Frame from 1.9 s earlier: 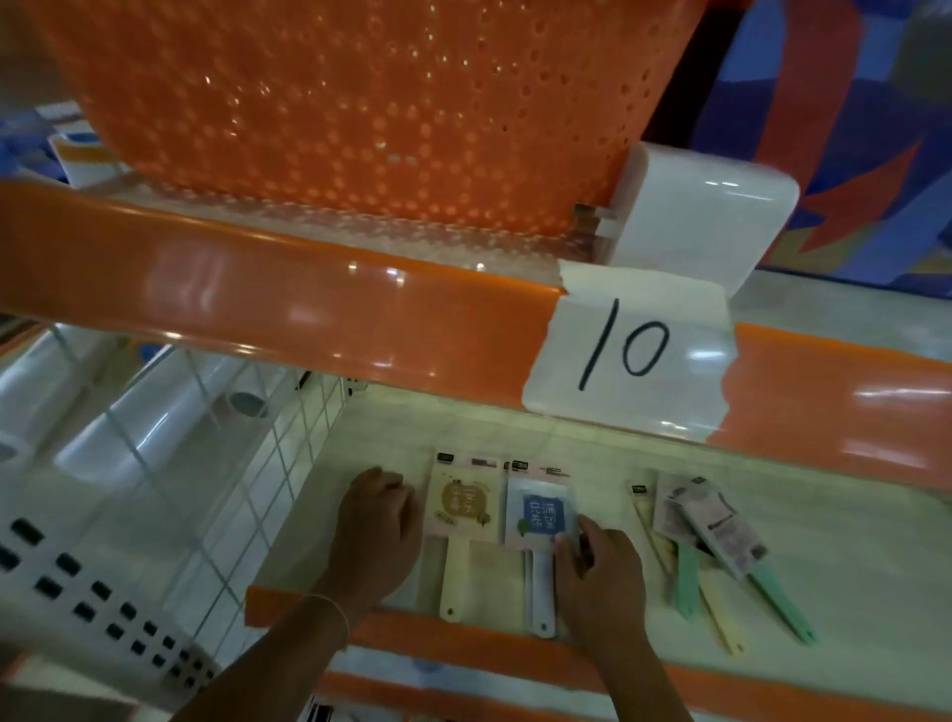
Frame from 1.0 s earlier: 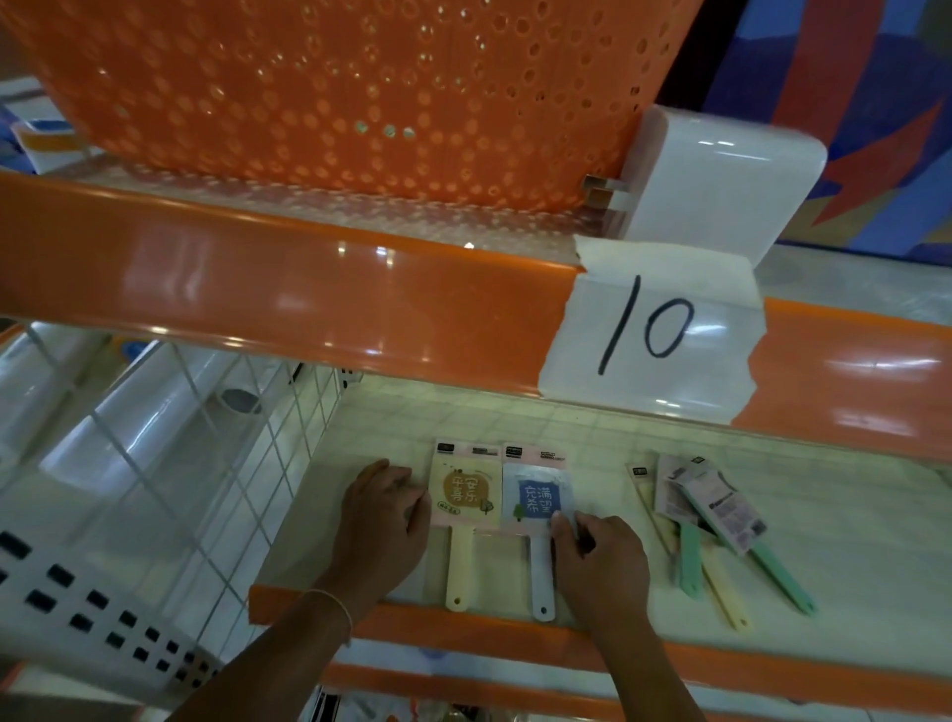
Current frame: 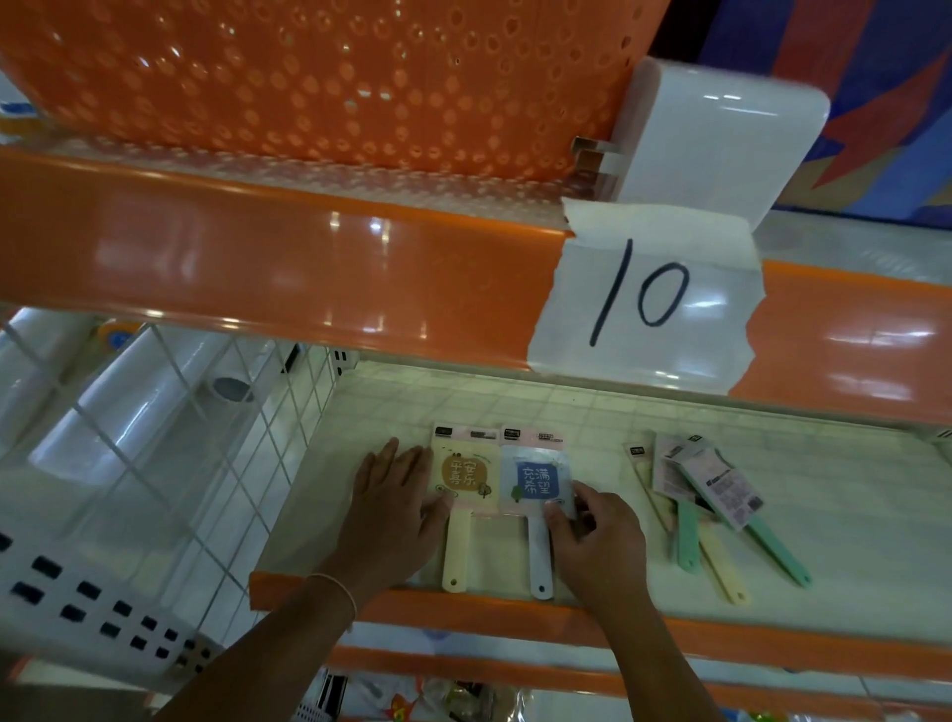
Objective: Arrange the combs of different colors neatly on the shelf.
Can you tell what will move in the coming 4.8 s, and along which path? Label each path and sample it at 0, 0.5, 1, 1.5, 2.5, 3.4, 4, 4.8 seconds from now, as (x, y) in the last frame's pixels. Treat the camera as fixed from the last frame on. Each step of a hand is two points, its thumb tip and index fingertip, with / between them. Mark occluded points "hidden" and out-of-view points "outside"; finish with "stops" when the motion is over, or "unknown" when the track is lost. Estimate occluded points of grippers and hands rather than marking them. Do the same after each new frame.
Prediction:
green comb in packet: (732, 497) (732, 497) (732, 497) (732, 497) (774, 495) (734, 485) (617, 501) (605, 500)
left hand: (448, 493)/(427, 444) (450, 494)/(427, 449) (455, 494)/(428, 451) (453, 494)/(429, 452) (704, 518)/(693, 464) (670, 457)/(677, 480) (414, 462)/(397, 439) (425, 475)/(414, 475)
right hand: (548, 505)/(562, 490) (546, 505)/(561, 496) (548, 505)/(561, 492) (549, 504)/(562, 489) (704, 513)/(732, 475) (745, 478)/(720, 494) (644, 492)/(636, 505) (616, 516)/(616, 494)

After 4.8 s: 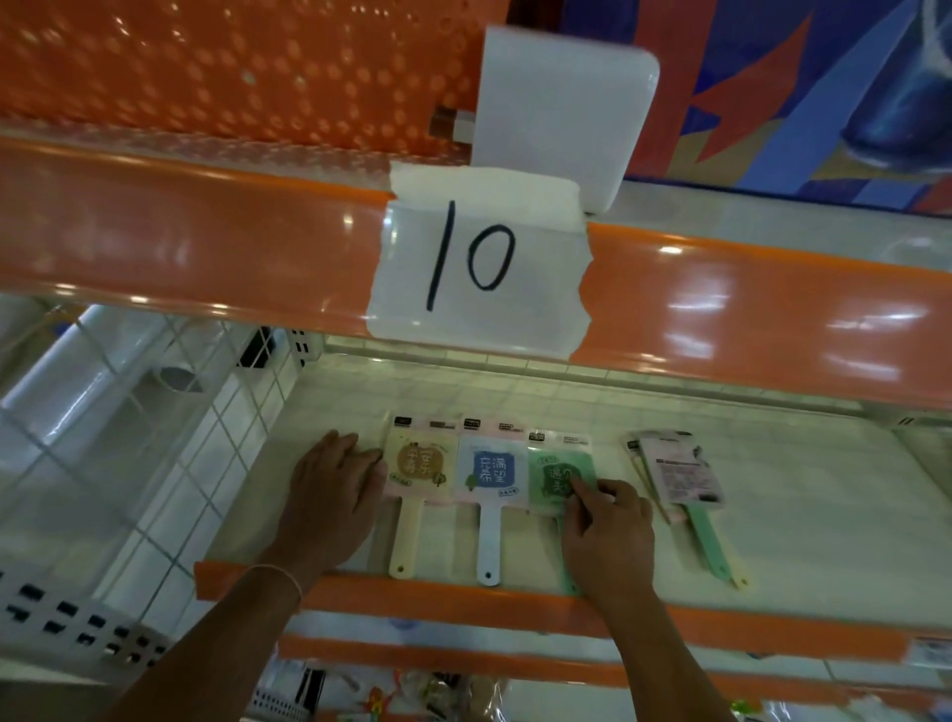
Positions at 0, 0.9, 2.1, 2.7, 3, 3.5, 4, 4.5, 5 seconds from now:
green comb in packet: (561, 488) (576, 467) (572, 491) (572, 491) (572, 491) (572, 491) (572, 491) hidden hidden
green comb in packet: (689, 488) (689, 488) (687, 465) (686, 474) (753, 461) (732, 501) (605, 488) (574, 488) (565, 491)
left hand: (378, 465)/(372, 465) (381, 471)/(377, 452) (397, 474)/(386, 437) (406, 446)/(387, 412) (634, 468)/(620, 439) (673, 459)/(677, 495) (467, 418)/(470, 449) (375, 460)/(366, 472) (382, 469)/(373, 469)
right hand: (572, 504)/(574, 482) (502, 463)/(510, 430) (633, 464)/(641, 458) (650, 496)/(690, 463) (728, 470)/(737, 454) (759, 491)/(732, 481) (621, 468)/(613, 455) (597, 480)/(596, 492) (589, 485)/(593, 467)

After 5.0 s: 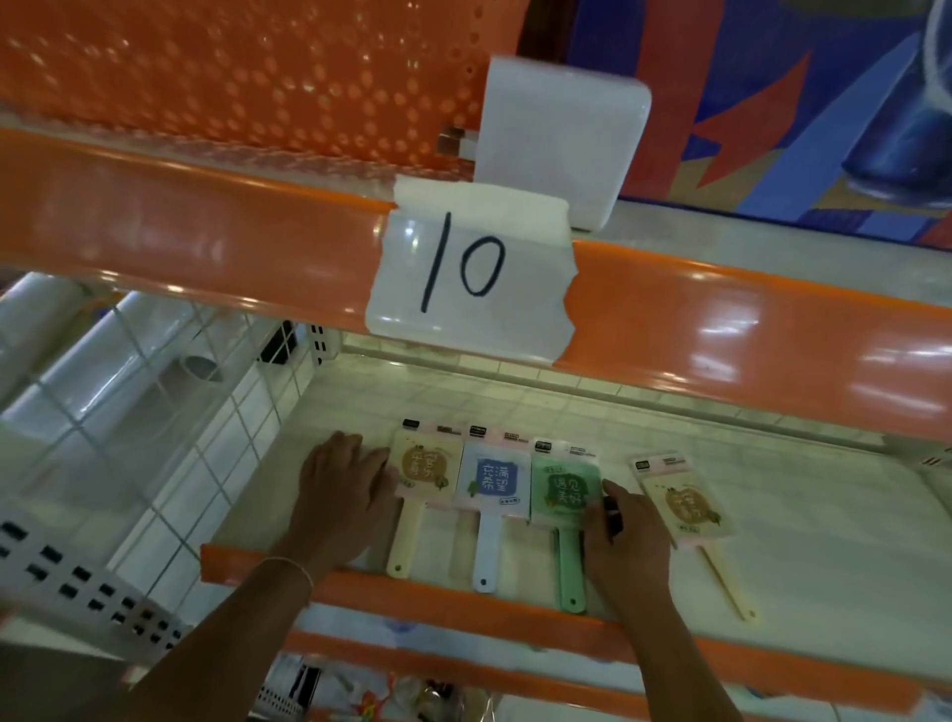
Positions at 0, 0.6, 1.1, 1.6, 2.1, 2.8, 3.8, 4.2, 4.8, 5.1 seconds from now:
yellow comb in packet: (693, 520) (693, 520) (693, 520) (693, 520) (698, 514) (644, 521) (427, 476) stops
left hand: (387, 469)/(379, 469) (391, 471)/(382, 458) (394, 471)/(384, 457) (387, 460)/(368, 440) (619, 498)/(604, 471) (617, 472)/(632, 498) (375, 462)/(374, 484) (377, 468)/(384, 472) (392, 487)/(391, 471) (395, 491)/(386, 463)
right hand: (591, 500)/(597, 483) (585, 500)/(597, 483) (589, 501)/(596, 484) (612, 498)/(619, 486) (681, 530)/(728, 497) (691, 527)/(696, 492) (450, 469)/(440, 465) (448, 484)/(441, 495) (438, 478)/(432, 493) (497, 477)/(493, 462)

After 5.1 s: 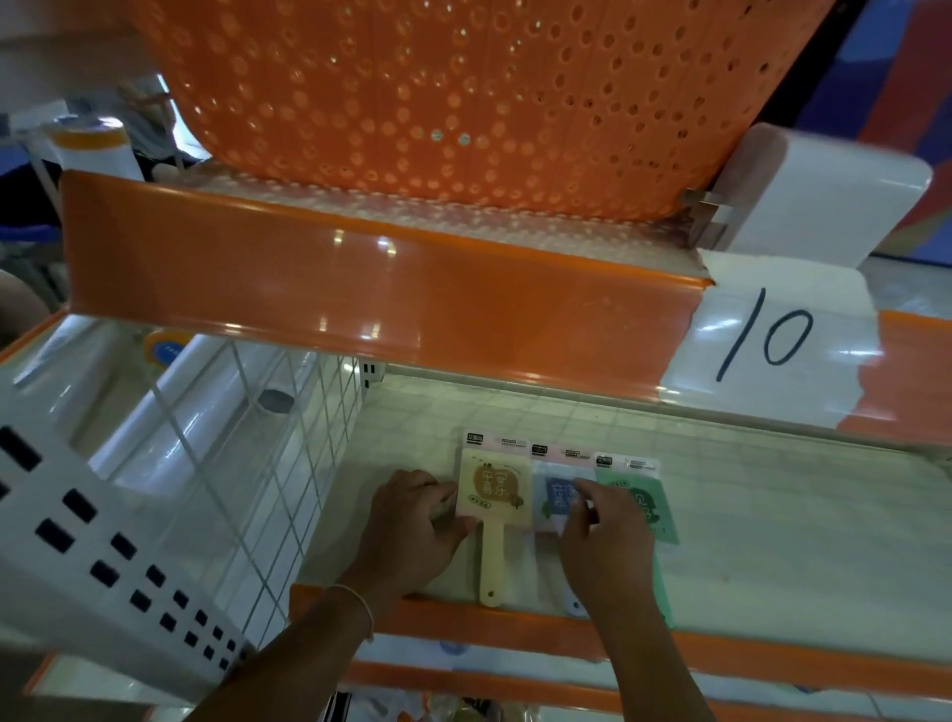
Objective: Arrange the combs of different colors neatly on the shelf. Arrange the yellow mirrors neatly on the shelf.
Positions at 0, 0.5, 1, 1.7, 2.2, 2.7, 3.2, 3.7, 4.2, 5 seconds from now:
hand mirror in yellow packet: outside outside outside outside outside outside (901, 556) (818, 582) (833, 604) hidden
left hand: (479, 518)/(457, 488) (464, 497)/(454, 483) (572, 517)/(566, 496) outside outside outside (852, 532)/(842, 546) (771, 549)/(773, 581) (809, 539)/(821, 535) unknown
right hand: (580, 498)/(571, 483) (604, 535)/(598, 512) (656, 538)/(656, 517) outside outside outside (933, 561)/(918, 552) (840, 609)/(826, 584) (849, 573)/(807, 480) unknown

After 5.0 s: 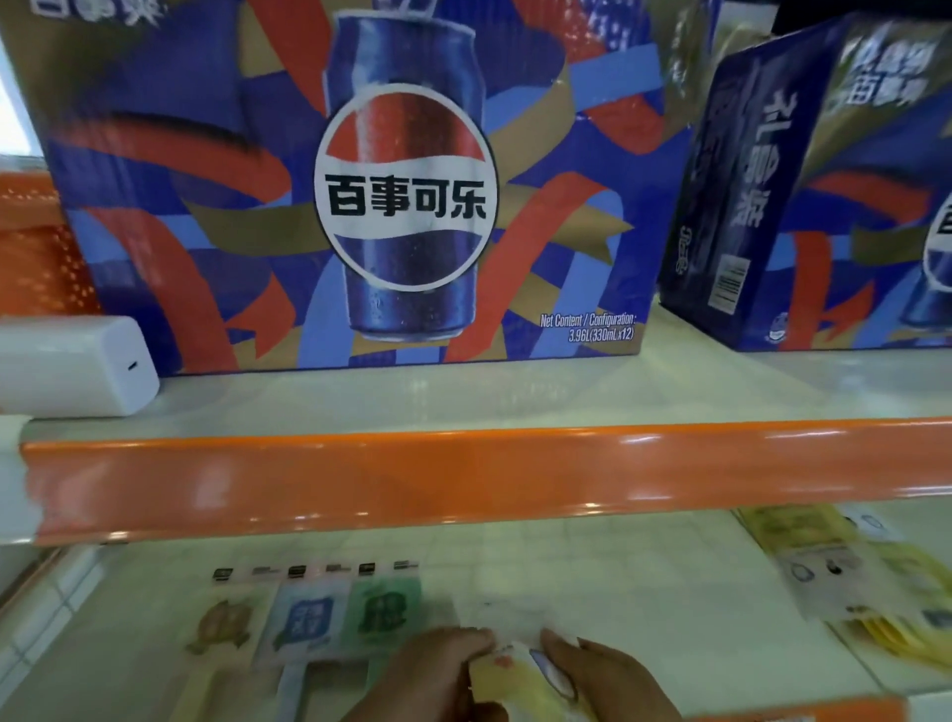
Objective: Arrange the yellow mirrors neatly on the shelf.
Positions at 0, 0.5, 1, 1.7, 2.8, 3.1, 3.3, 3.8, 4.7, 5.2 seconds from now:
hand mirror in yellow packet: hidden hidden (509, 676) (477, 641) stops
hand mirror in yellow packet: (818, 558) (818, 558) (818, 558) (818, 558) (818, 558) (818, 558) (818, 558) (828, 551) (691, 589) (579, 568)

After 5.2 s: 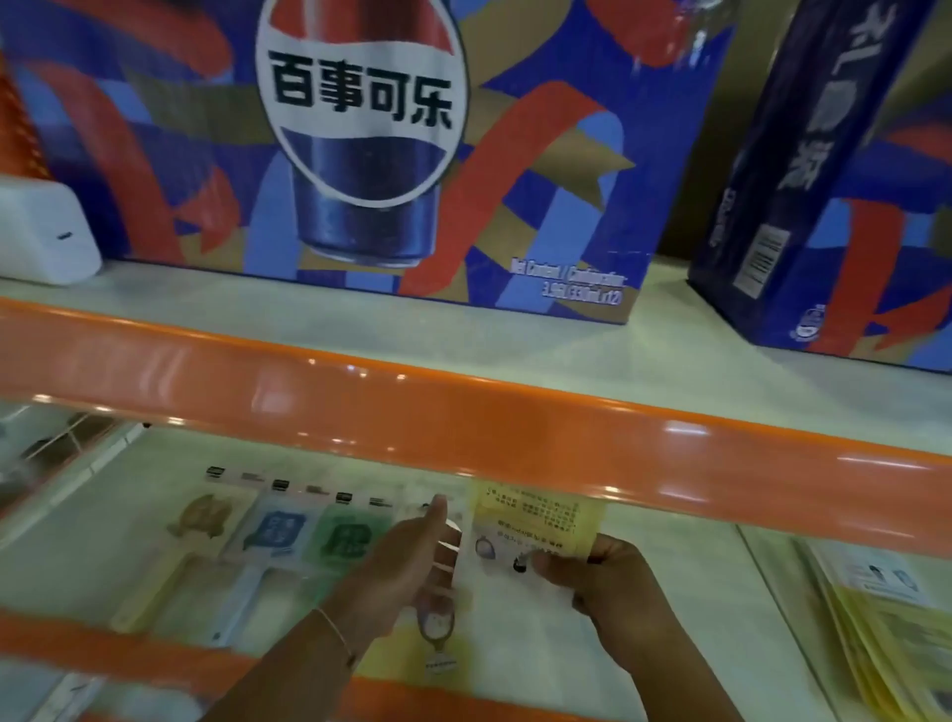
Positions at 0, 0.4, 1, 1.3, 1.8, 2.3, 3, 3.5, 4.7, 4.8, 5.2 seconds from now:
hand mirror in yellow packet: (533, 543) (426, 592) (412, 586) (511, 576) (434, 587) (419, 587) (412, 583) (420, 585) (474, 584) stops
stack of yellow mirror packets: (897, 633) (897, 633) (897, 633) (897, 633) (897, 633) (897, 633) (897, 633) (897, 633) (893, 646) (889, 643) (879, 641)
left hand: (447, 493)/(461, 550) (411, 544)/(420, 558) (395, 543)/(404, 539) (322, 514)/(331, 520) (328, 550)/(340, 539) (322, 598)/(327, 576) (371, 647)/(351, 639) (418, 609)/(402, 617) (783, 620)/(766, 574) (792, 620)/(772, 575) (817, 630)/(797, 586)
right hand: (533, 566)/(529, 544) (476, 524)/(462, 541) (431, 546)/(426, 542) (527, 552)/(528, 559) (450, 571)/(462, 564) (431, 583)/(455, 592) (433, 593)/(465, 567) (468, 567)/(483, 553) (881, 649)/(925, 630) (868, 641)/(924, 620) (896, 636)/(899, 621)

